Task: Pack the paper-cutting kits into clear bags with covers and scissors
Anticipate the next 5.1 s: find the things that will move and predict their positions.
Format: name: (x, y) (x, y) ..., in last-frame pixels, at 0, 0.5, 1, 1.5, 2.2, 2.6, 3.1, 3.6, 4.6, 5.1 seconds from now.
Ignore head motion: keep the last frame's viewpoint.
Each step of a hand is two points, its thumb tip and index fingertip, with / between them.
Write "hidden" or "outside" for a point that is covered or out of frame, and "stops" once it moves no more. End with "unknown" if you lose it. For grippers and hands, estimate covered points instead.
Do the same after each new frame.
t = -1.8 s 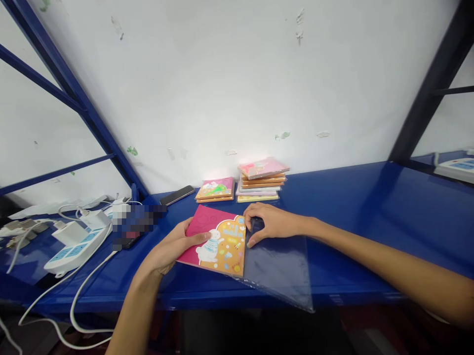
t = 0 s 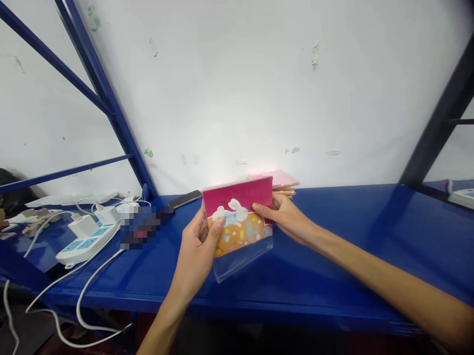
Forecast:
dark pink paper kit with bunny cover: (238, 215) (163, 210) (200, 221) (216, 226) (230, 237) (232, 239) (232, 239) (231, 239) (252, 269) (253, 271)
clear plastic bag: (243, 251) (169, 224) (201, 229) (216, 233) (230, 237) (232, 239) (232, 239) (231, 239) (252, 269) (253, 271)
blue scissors: hidden hidden hidden (244, 137) (228, 186) (229, 197) (230, 219) (235, 243) (250, 266) (250, 267)
left hand: (227, 217)/(223, 200) (145, 200)/(140, 190) (180, 207)/(180, 193) (191, 210)/(191, 192) (213, 215)/(217, 208) (214, 214)/(217, 209) (212, 214)/(217, 206) (218, 219)/(214, 208) (229, 240)/(241, 243) (234, 248)/(247, 241)
right hand: (252, 207)/(246, 199) (218, 225)/(210, 212) (231, 208)/(226, 205) (237, 156)/(239, 136) (221, 196)/(222, 190) (219, 196)/(222, 198) (226, 203)/(223, 207) (244, 220)/(239, 205) (258, 235)/(256, 238) (256, 234)/(254, 240)

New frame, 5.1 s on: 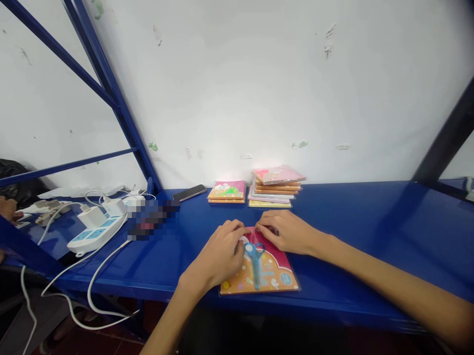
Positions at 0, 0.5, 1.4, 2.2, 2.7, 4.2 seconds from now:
dark pink paper kit with bunny cover: (258, 263) (257, 262) (258, 262) (256, 198) (276, 173) (282, 172)
clear plastic bag: (258, 263) (257, 262) (258, 262) (256, 198) (276, 173) (282, 172)
blue scissors: (255, 259) (255, 259) (255, 260) (259, 195) (278, 171) (283, 170)
bright pink stack of paper sheets: (232, 189) (232, 189) (232, 189) (232, 189) (232, 189) (243, 241)
orange and white bunny cover: (222, 194) (222, 194) (222, 194) (222, 194) (222, 194) (233, 250)
clear plastic bag: (227, 191) (227, 191) (227, 191) (227, 191) (227, 191) (237, 246)
green scissors: (230, 191) (230, 191) (230, 191) (230, 191) (230, 191) (243, 251)
left hand: (239, 240)/(252, 234) (245, 242)/(254, 234) (230, 228)/(233, 231) (203, 198)/(209, 200) (211, 208)/(212, 208) (224, 275)/(249, 264)
right hand: (261, 227)/(259, 233) (262, 227)/(259, 235) (267, 225)/(268, 225) (278, 196)/(276, 203) (291, 168)/(304, 180) (266, 231)/(254, 227)

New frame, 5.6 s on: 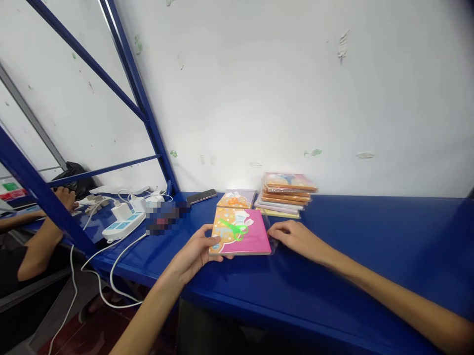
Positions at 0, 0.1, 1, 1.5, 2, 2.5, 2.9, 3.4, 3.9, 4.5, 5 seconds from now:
bright pink stack of paper sheets: (250, 233) (250, 232) (256, 229) (261, 222) (260, 225) (258, 228) (258, 226) (258, 226) (259, 230) (260, 230) (295, 246)
orange and white bunny cover: (230, 231) (229, 230) (235, 226) (241, 219) (239, 224) (237, 230) (238, 225) (237, 222) (234, 222) (229, 221) (253, 247)
clear plastic bag: (243, 232) (243, 231) (230, 227) (197, 216) (206, 218) stops
green scissors: (234, 230) (235, 228) (241, 224) (246, 216) (244, 220) (241, 225) (219, 211) (218, 221) stops
left hand: (226, 238)/(222, 228) (225, 237)/(222, 227) (210, 228)/(214, 217) (183, 217)/(182, 205) (195, 225)/(193, 210) (219, 235)/(231, 226) (207, 223)/(211, 218) (226, 225)/(231, 246) (225, 226)/(222, 246) (221, 227)/(217, 247) (240, 244)/(232, 260)
right hand: (270, 233)/(270, 243) (267, 225)/(279, 241) (268, 223)/(262, 234) (272, 222)/(267, 223) unknown

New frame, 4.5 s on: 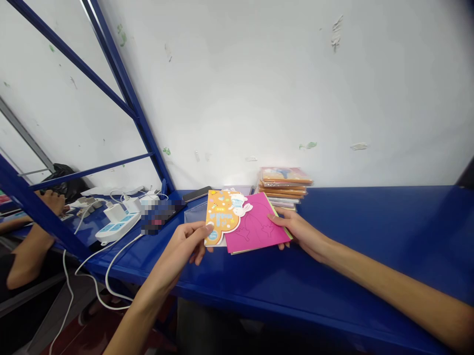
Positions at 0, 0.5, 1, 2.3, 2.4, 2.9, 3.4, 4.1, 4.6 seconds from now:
bright pink stack of paper sheets: (256, 225) (291, 240) (340, 241) (357, 232) stops
orange and white bunny cover: (224, 218) (250, 242) (258, 242) (265, 239) stops
green scissors: (213, 218) (213, 218) (213, 218) (215, 220) (215, 219) (212, 214) (216, 217) (211, 219) (200, 223)
left hand: (216, 224)/(213, 245) (237, 240)/(229, 257) (239, 247)/(228, 263) (211, 229)/(215, 226) (212, 229)/(214, 225) (206, 225)/(213, 220) (205, 221)/(208, 217) (203, 214)/(198, 212) (200, 213)/(200, 210)
right hand: (266, 215)/(261, 216) (293, 224)/(294, 224) (359, 229)/(366, 235) (281, 214)/(289, 226) (281, 215)/(289, 226) (277, 217)/(285, 229) (278, 218)/(286, 229) stops

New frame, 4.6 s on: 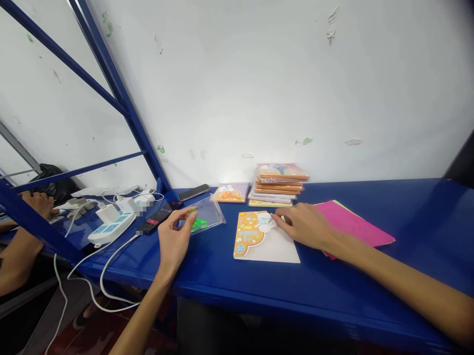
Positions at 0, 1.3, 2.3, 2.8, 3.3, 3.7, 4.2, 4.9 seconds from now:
left hand: (197, 212)/(197, 209) (200, 212)/(195, 212) (200, 214)/(196, 211) (199, 214)/(195, 209) (195, 212)/(188, 213) (196, 211)/(187, 214) (199, 212)/(190, 213) (200, 213)/(195, 209)

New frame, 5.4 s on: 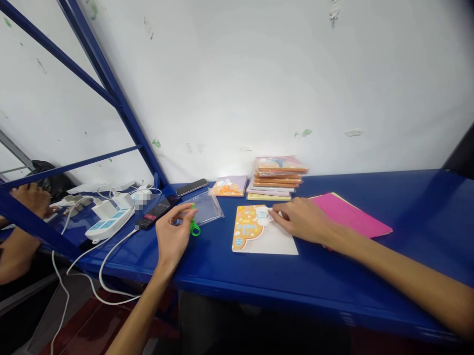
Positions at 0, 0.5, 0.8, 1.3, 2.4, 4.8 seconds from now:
green scissors: (193, 226) (196, 225) (198, 220) (196, 221) (201, 219) (230, 226)
right hand: (272, 211)/(286, 223) (272, 211)/(285, 223) (272, 211)/(285, 223) (272, 211)/(286, 223) (293, 185)/(300, 195) (307, 178)/(313, 185)

